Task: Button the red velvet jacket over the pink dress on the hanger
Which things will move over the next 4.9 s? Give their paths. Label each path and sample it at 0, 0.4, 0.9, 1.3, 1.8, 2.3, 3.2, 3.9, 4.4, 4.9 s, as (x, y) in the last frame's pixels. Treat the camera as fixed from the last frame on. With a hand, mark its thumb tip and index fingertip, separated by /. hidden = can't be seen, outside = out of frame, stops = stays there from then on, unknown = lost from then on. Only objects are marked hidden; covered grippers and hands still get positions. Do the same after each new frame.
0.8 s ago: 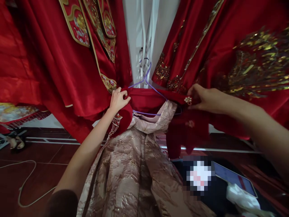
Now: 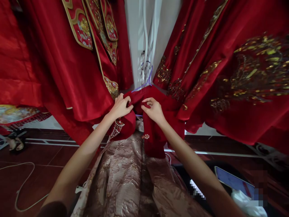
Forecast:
red velvet jacket: (149, 116) (148, 118) (147, 118) (147, 119) (147, 120) (147, 121) stops
left hand: (132, 106)/(131, 104) (132, 112)/(129, 108) (140, 121)/(140, 112) (139, 121)/(138, 116) (140, 121)/(141, 117) (144, 121)/(145, 119) (143, 117)/(143, 118) (143, 118)/(142, 118) (126, 121)/(129, 120) (122, 122)/(123, 123)
right hand: (143, 106)/(144, 103) (151, 115)/(155, 111) (146, 119)/(148, 114) (146, 119)/(146, 115) (146, 118)/(143, 114) (147, 119)/(144, 112) (147, 119)/(150, 111) (161, 132)/(161, 126) (148, 145)/(143, 141) (139, 134)/(135, 129)

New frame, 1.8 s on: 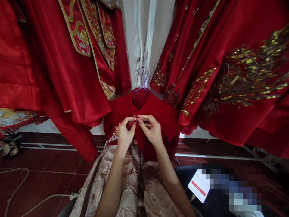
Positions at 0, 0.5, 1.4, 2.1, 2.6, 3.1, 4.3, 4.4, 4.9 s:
left hand: (136, 123)/(136, 120) (139, 124)/(140, 122) (139, 120)/(139, 120) (139, 120)/(139, 121) (123, 124)/(125, 123) (119, 125)/(120, 125) (123, 127)/(121, 123) (123, 127)/(121, 124) (126, 134)/(123, 131)
right hand: (141, 121)/(139, 117) (142, 122)/(139, 115) (142, 121)/(146, 114) (156, 134)/(156, 129) (143, 148)/(138, 143) (135, 136)/(131, 131) (125, 125)/(121, 123) (125, 125)/(121, 123) (132, 135)/(127, 131)

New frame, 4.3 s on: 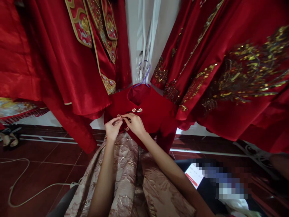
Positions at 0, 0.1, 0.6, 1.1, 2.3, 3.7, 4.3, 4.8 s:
left hand: (123, 121)/(121, 117) (123, 121)/(121, 118) (125, 128)/(122, 125) (134, 139)/(126, 128) (121, 135)/(110, 124) (126, 138)/(121, 129) (126, 137)/(127, 135) (128, 138)/(127, 135)
right hand: (125, 119)/(121, 117) (125, 119)/(121, 117) (132, 129)/(127, 125) (133, 137)/(131, 135) (129, 140)/(130, 135) (139, 141)/(140, 137) (131, 136)/(129, 134) (131, 136)/(128, 134)

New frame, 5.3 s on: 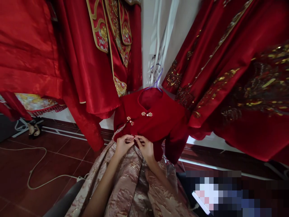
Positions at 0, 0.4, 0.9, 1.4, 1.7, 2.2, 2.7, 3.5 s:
left hand: (133, 141)/(134, 138) (132, 141)/(131, 137) (131, 141)/(133, 139) (132, 140)/(133, 139) (132, 132)/(131, 132) (132, 121)/(134, 121) (133, 121)/(135, 120) (147, 115)/(149, 115)
right hand: (137, 139)/(135, 137) (141, 138)/(141, 136) (137, 142)/(138, 136) (136, 141)/(136, 138) (138, 140)/(140, 139) (146, 141)/(145, 141) (146, 142)/(145, 142) (156, 140)/(154, 139)

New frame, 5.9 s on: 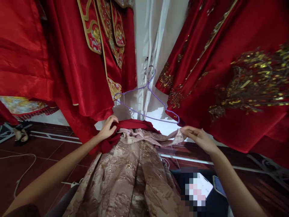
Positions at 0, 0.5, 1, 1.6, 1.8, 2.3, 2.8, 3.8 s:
pink brocade dress: (133, 170) (132, 171) (132, 169) (131, 168) (132, 167) (133, 163) stops
red velvet jacket: (120, 128) (108, 134) stops
left hand: (116, 128)/(118, 124) (129, 141)/(129, 141) (137, 113)/(139, 109) (129, 115)/(131, 109) (115, 119)/(114, 110) (114, 110)/(116, 112) (120, 104)/(121, 105) (116, 105)/(117, 105)
right hand: (182, 132)/(179, 133) (184, 129)/(182, 129) (187, 120)/(186, 120) (173, 99)/(172, 99) (170, 99)/(171, 99) stops

